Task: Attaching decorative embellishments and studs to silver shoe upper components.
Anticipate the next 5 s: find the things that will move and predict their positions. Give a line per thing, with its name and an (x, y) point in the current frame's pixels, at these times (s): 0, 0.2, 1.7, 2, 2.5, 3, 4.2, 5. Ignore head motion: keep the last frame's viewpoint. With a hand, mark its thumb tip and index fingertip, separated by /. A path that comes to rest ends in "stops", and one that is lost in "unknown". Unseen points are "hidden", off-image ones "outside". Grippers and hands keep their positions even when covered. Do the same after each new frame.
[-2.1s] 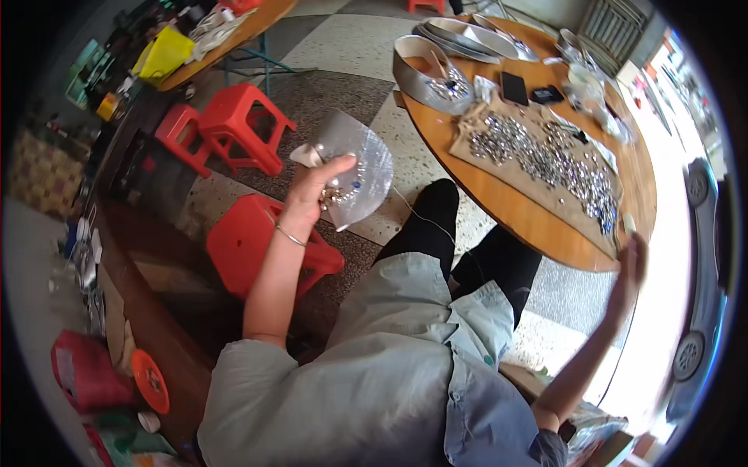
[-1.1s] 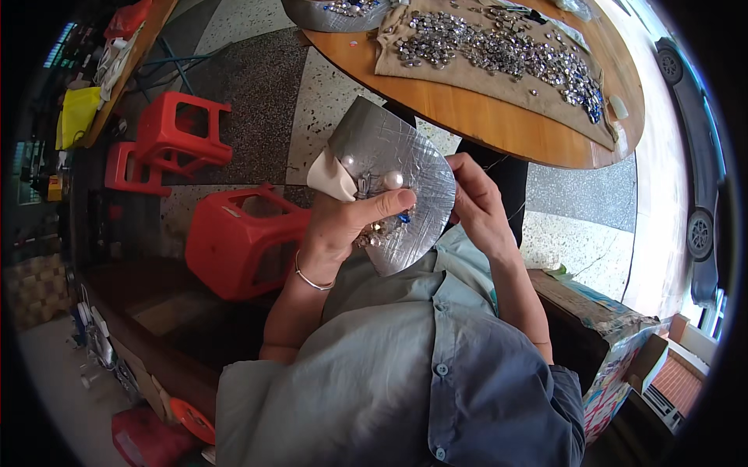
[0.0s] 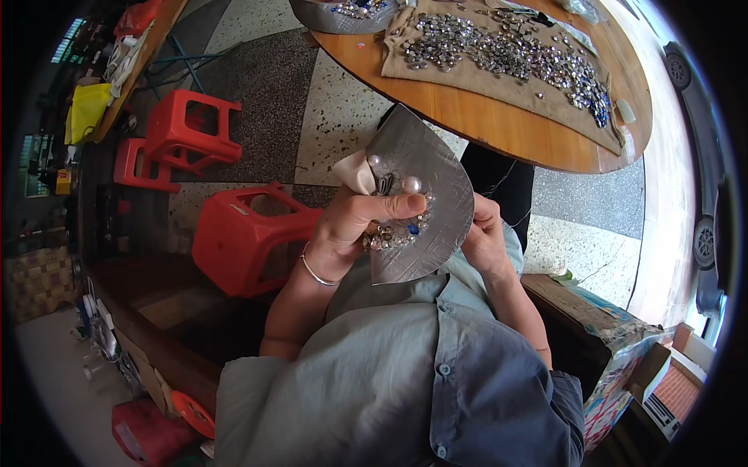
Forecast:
silver shoe upper with pearls and rhinestones: (411, 196) (412, 196) (210, 192) (395, 125) (493, 109) (419, 125) (416, 143) (404, 143)
sewing needle with white thread: hidden hidden hidden (661, 153) (519, 99) (458, 103) (448, 100) (439, 102)
left hand: (424, 204)/(421, 173) (426, 200)/(420, 173) (213, 191)/(207, 190) (381, 106)/(376, 105) (480, 85)/(483, 86) (387, 108)/(361, 87) (419, 172)/(407, 117) (404, 173)/(392, 118)
right hand: (445, 212)/(430, 205) (443, 211)/(428, 202) (686, 268)/(684, 264) (663, 158)/(660, 153) (516, 100)/(510, 103) (462, 104)/(452, 106) (456, 99)/(448, 100) (444, 102)/(435, 101)

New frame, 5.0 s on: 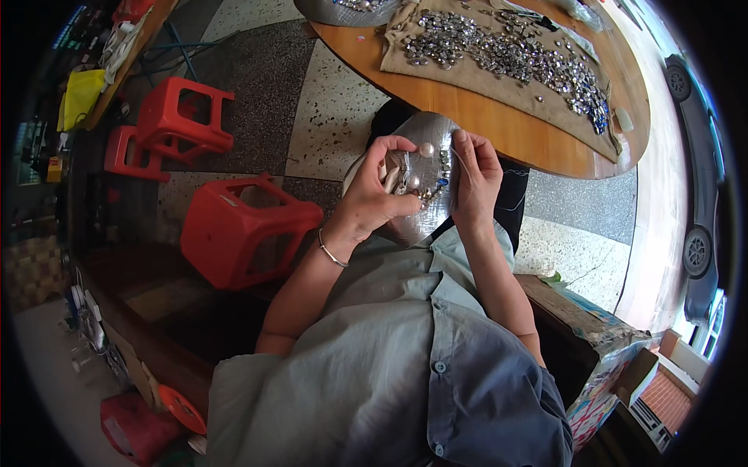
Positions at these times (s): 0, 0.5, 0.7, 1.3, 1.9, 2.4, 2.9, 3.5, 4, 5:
silver shoe upper with pearls and rhinestones: (421, 175) (400, 170) (401, 176) (392, 186) (419, 161) (410, 160) (412, 159) (423, 174) (412, 163) (425, 163)
sewing needle with white thread: (460, 137) (438, 141) (437, 144) (429, 156) (418, 172) (431, 175) (423, 179) (422, 176) (427, 184) (429, 179)
small silver rhinestone: (539, 98) (539, 98) (539, 98) (531, 121) (423, 156) (429, 162) (424, 170) (419, 163) (425, 174) (428, 171)
left hand: (417, 205)/(411, 148) (386, 158)/(384, 132) (383, 161)/(396, 150) (367, 156)/(385, 162) (410, 180)/(419, 175) (414, 173)/(419, 166) (410, 176)/(418, 168) (399, 172)/(415, 166) (409, 182)/(421, 174) (408, 174)/(424, 167)
right hand: (465, 137)/(456, 135) (439, 143)/(436, 141) (433, 147)/(432, 148) (533, 135)/(535, 129) (435, 192)/(427, 171) (459, 185)/(450, 173) (437, 196)/(436, 180) (438, 198)/(434, 182) (440, 203)/(433, 190) (442, 198)/(435, 183)

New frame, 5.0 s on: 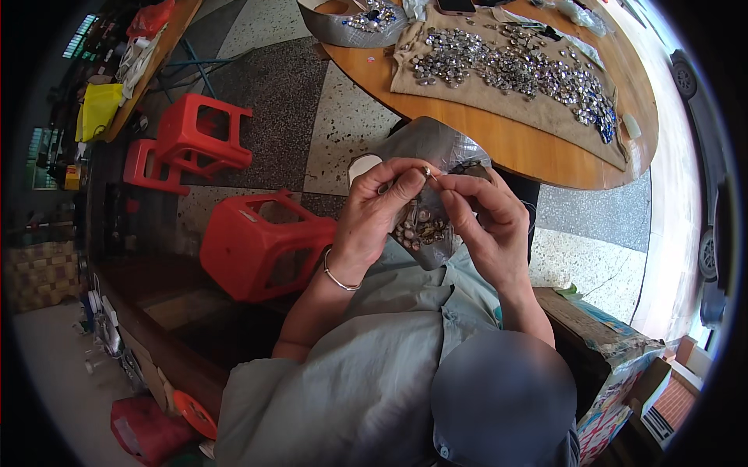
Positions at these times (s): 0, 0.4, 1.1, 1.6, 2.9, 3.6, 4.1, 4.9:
silver shoe upper with pearls and rhinestones: (430, 163) (418, 156) (422, 159) (408, 158) (414, 173) (372, 151) (376, 155) (384, 156)
sewing needle with white thread: (435, 179) (437, 179) (444, 182) (441, 187) (465, 175) (456, 183) (455, 188) (449, 191)
small silver rhinestone: (427, 172) (431, 175) (438, 174) (435, 183) (402, 150) hidden hidden hidden
left hand: (414, 175)/(429, 168) (423, 179)/(432, 169) (424, 177)/(434, 170) (427, 185)/(436, 177) (389, 154)/(402, 149) (330, 147)/(342, 135) (332, 149)/(343, 138) (341, 151)/(351, 142)
right hand: (447, 197)/(440, 182) (450, 198)/(444, 183) (458, 201)/(450, 187) (459, 206)/(449, 191) (477, 191)/(469, 178) (470, 197)/(464, 186) (469, 203)/(462, 189) (463, 205)/(456, 195)

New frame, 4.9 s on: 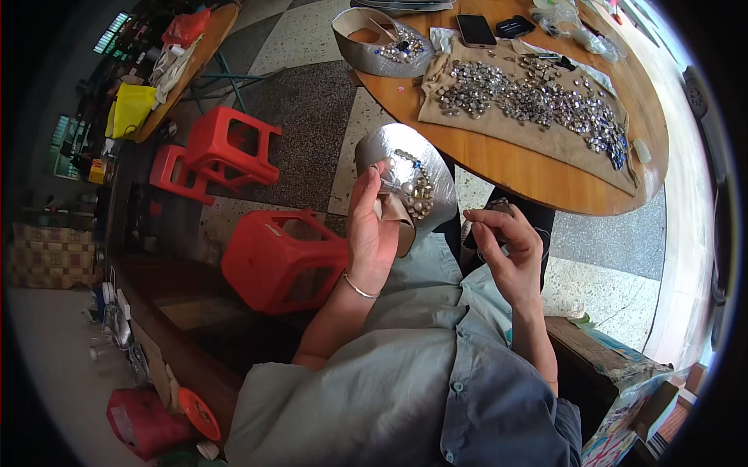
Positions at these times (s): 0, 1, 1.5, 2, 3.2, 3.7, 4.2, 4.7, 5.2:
silver shoe upper with pearls and rhinestones: (406, 179) (411, 173) (412, 173) (409, 173) (419, 176) (414, 148) (409, 104) stops
sewing needle with white thread: (465, 214) (468, 215) (470, 218) (468, 220) (480, 211) (449, 160) (428, 89) (432, 95) (430, 95)
left hand: (366, 171)/(376, 164) (391, 181)/(399, 175) (423, 220)/(425, 212) (419, 216)/(421, 208) (383, 193)/(391, 185) (364, 153)/(371, 150) (366, 97)/(372, 95) (373, 97)/(376, 99) (373, 98)/(377, 101)
right hand: (478, 227)/(471, 217) (480, 230)/(474, 219) (481, 232)/(475, 222) (480, 231)/(475, 220) (489, 222)/(484, 213) (463, 162)/(454, 166) (437, 93)/(433, 95) stops

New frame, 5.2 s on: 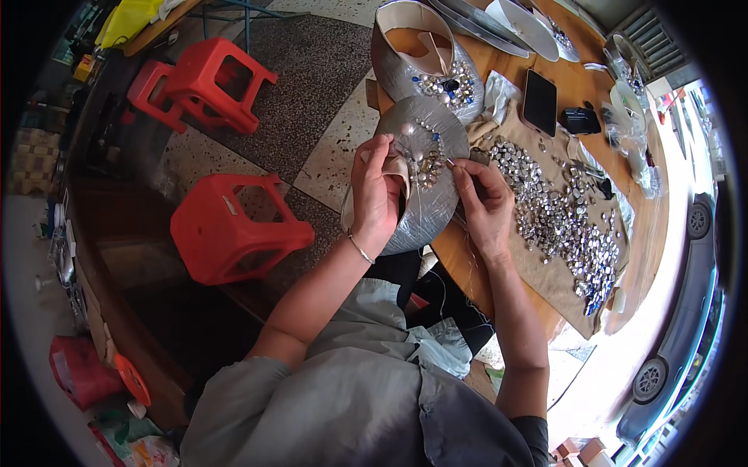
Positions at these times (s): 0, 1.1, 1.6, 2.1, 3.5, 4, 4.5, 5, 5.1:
silver shoe upper with pearls and rhinestones: (417, 163) (417, 159) (416, 155) hidden (415, 147) (415, 143) (417, 140) (415, 146) (415, 148)
sewing needle with white thread: (449, 162) (445, 156) (445, 153) (444, 151) (443, 145) stops
right hand: (458, 172)/(456, 165) (454, 167)/(451, 159) (453, 164)/(450, 156) (453, 160)/(450, 154) (453, 155)/(449, 149) (453, 152)/(450, 145) (454, 150)/(450, 143) (458, 154)/(454, 146) (459, 156)/(454, 147)

